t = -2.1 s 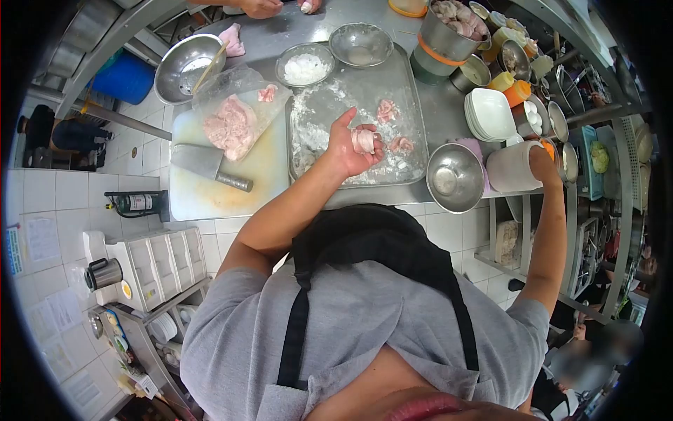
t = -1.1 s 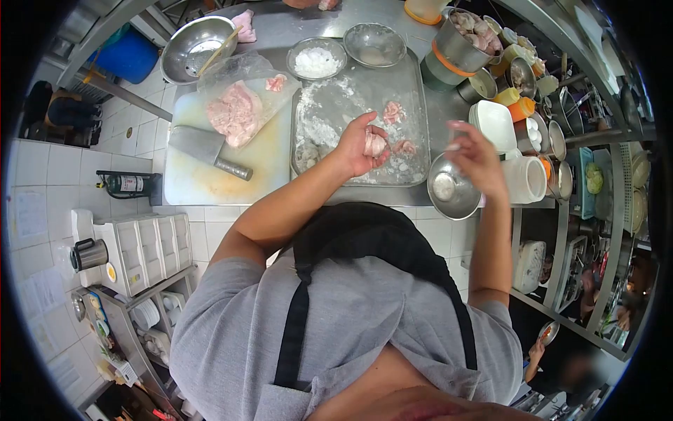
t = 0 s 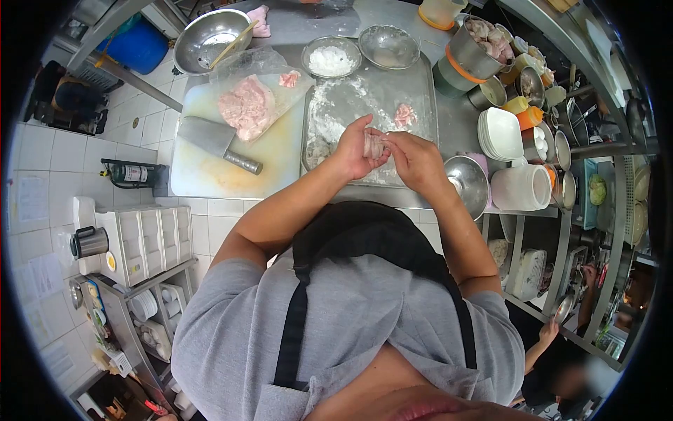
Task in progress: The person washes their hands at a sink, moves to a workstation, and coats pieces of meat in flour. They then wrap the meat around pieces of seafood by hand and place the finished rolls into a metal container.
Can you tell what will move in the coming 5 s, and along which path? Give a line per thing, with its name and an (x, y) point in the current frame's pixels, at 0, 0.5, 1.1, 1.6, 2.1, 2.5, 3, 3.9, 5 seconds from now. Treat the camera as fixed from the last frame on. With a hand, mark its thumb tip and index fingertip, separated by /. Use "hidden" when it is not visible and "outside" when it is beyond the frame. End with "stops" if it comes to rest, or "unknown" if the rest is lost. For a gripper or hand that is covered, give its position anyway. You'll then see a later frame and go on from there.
meat-wrapped seafood roll: (372, 145) (373, 151) (375, 149) (376, 154) (430, 126) (516, 46) hidden hidden hidden
left hand: (368, 115)/(379, 133) (367, 123)/(377, 137) (370, 118)/(378, 135) (367, 116)/(398, 135) (359, 109)/(389, 128) (341, 115)/(362, 122) (309, 120)/(329, 121) (323, 158)/(323, 145) (328, 175)/(329, 139)
right hand: (392, 146)/(386, 134) (390, 149)/(382, 141) (387, 147)/(385, 139) (377, 172)/(375, 135) (422, 137)/(427, 109) (525, 54)/(528, 34) (533, 68)/(538, 49) (381, 175)/(382, 161) (376, 180)/(380, 166)

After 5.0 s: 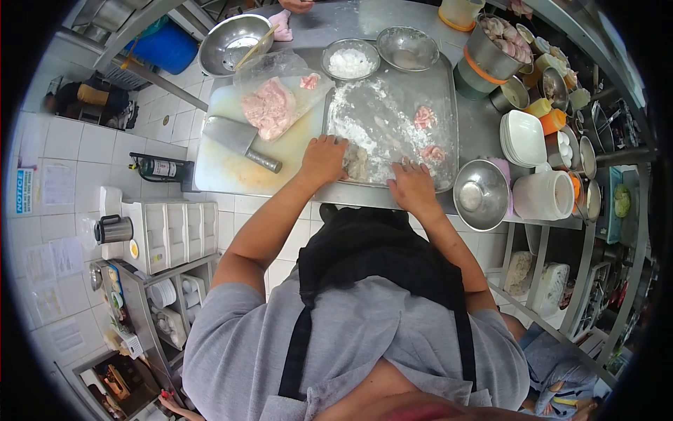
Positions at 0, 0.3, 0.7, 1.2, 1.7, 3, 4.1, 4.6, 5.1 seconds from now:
strip of raw pink meat: (309, 81) (309, 81) (309, 81) (309, 81) (309, 81) (309, 81) (306, 71) (392, 134) (397, 148)
grey piece of raw seafood: hidden hidden (346, 154) (398, 40) hidden (410, 63) stops
left hand: (345, 176)/(346, 140) (343, 174)/(347, 147) (343, 164)/(350, 149) (410, 40)/(398, 27) (389, 73)/(391, 66) (310, 108)/(307, 91) (314, 79)/(310, 76) (390, 137)/(391, 131) (389, 132)/(386, 128)
right hand: (392, 183)/(397, 168) (394, 181)/(399, 167) (396, 183)/(401, 169) (398, 181)/(404, 168) (402, 183)/(405, 178) (388, 174)/(394, 162) (390, 175)/(397, 161) (394, 147)/(392, 144) (404, 159)/(404, 163)

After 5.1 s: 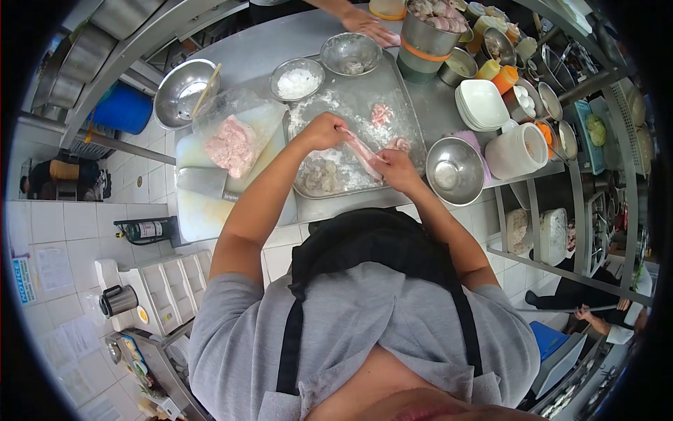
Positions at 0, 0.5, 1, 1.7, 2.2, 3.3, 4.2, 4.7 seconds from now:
strip of raw pink meat: (362, 152) (356, 148) (355, 146) (354, 149) (342, 133) (349, 139) (346, 137) (345, 135)
grey piece of raw seafood: hidden hidden hidden hidden (334, 169) (365, 166) (358, 163) hidden
left hand: (350, 138)/(346, 136) (345, 132)/(338, 124) (341, 142)/(347, 130) (336, 129)/(335, 111) (315, 179)/(314, 166) (361, 170)/(362, 163) (358, 173)/(356, 164) (362, 164)/(360, 156)
right hand: (371, 160)/(372, 163) (369, 170)/(380, 167) (363, 185)/(361, 167) (366, 195)/(364, 181) (342, 169)/(334, 165) (373, 179)/(374, 173) (362, 158)/(361, 154) (365, 148)/(360, 141)

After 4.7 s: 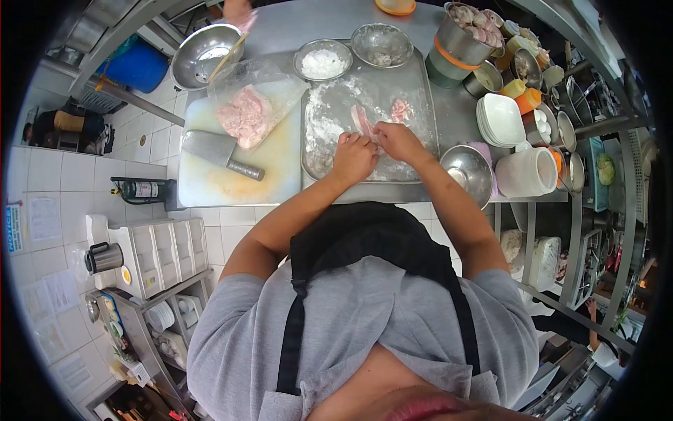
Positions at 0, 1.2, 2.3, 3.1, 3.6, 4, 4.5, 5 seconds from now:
strip of raw pink meat: (363, 123) (365, 123) (364, 122) (365, 120) (361, 116) (358, 113) (359, 107) (359, 107)
left hand: (375, 156)/(375, 147) (369, 152)/(370, 143) (364, 142)/(364, 132) (362, 131)/(361, 122) (360, 126)/(360, 114) (355, 116)/(355, 107) (302, 131)/(304, 116) (235, 170)/(234, 157)
right hand: (381, 141)/(377, 132) (380, 143)/(376, 135) (372, 128)/(369, 123) (371, 122)/(368, 114) (363, 117)/(361, 114) (362, 116)/(359, 107) (357, 85)/(357, 83) (284, 97)/(284, 92)

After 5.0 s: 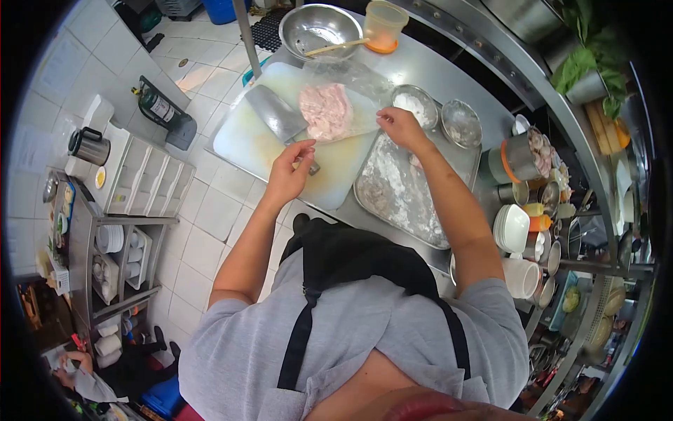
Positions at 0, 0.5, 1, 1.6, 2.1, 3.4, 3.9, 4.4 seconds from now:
strip of raw pink meat: hidden hidden hidden hidden hidden (337, 90) (336, 88) (348, 71)
clear plastic bag of sliced meat: (329, 107) (332, 109) (333, 110) (339, 109) (341, 116) (341, 122) (340, 122) (340, 117)
left hand: (311, 155)/(315, 143) (264, 147)/(268, 140) (308, 83)/(297, 64) (329, 97)/(340, 93) (313, 105)/(318, 100) (323, 101)/(323, 88) (328, 94)/(327, 89) (330, 89)/(331, 82)
right hand: (379, 120)/(379, 115) (349, 101)/(354, 95) (355, 120)/(364, 109) (366, 86)/(362, 70) (345, 96)/(344, 99) (344, 91)/(346, 85) (346, 86)/(351, 85) (365, 56)/(371, 58)

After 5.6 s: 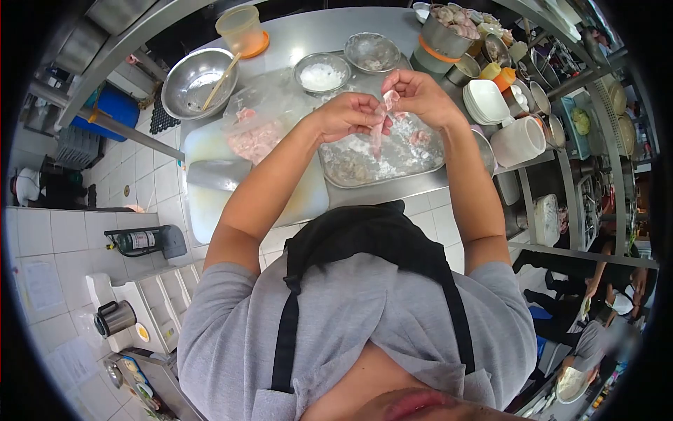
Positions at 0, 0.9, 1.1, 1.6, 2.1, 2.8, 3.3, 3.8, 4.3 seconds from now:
strip of raw pink meat: hidden (362, 111) (362, 111) (362, 111) (362, 111) (362, 111) (355, 108) (399, 159) (401, 158)
strip of raw pink meat: (382, 118) (378, 139) (378, 140) (390, 144) (386, 137) stops
left hand: (378, 120)/(385, 114) (355, 123)/(338, 113) (345, 120)/(334, 108) (369, 146)/(368, 129) (365, 145)/(365, 128) (354, 132)/(349, 117) (369, 159)/(360, 148) (396, 183)/(385, 175) (405, 169)/(403, 149)
right hand: (387, 104)/(385, 92) (389, 155)/(392, 154) (390, 155)/(397, 148) (405, 162)/(412, 146) (404, 172)/(402, 156) (412, 163)/(413, 151) (361, 112)/(350, 102) (411, 162)/(395, 157) (421, 163)/(418, 158)

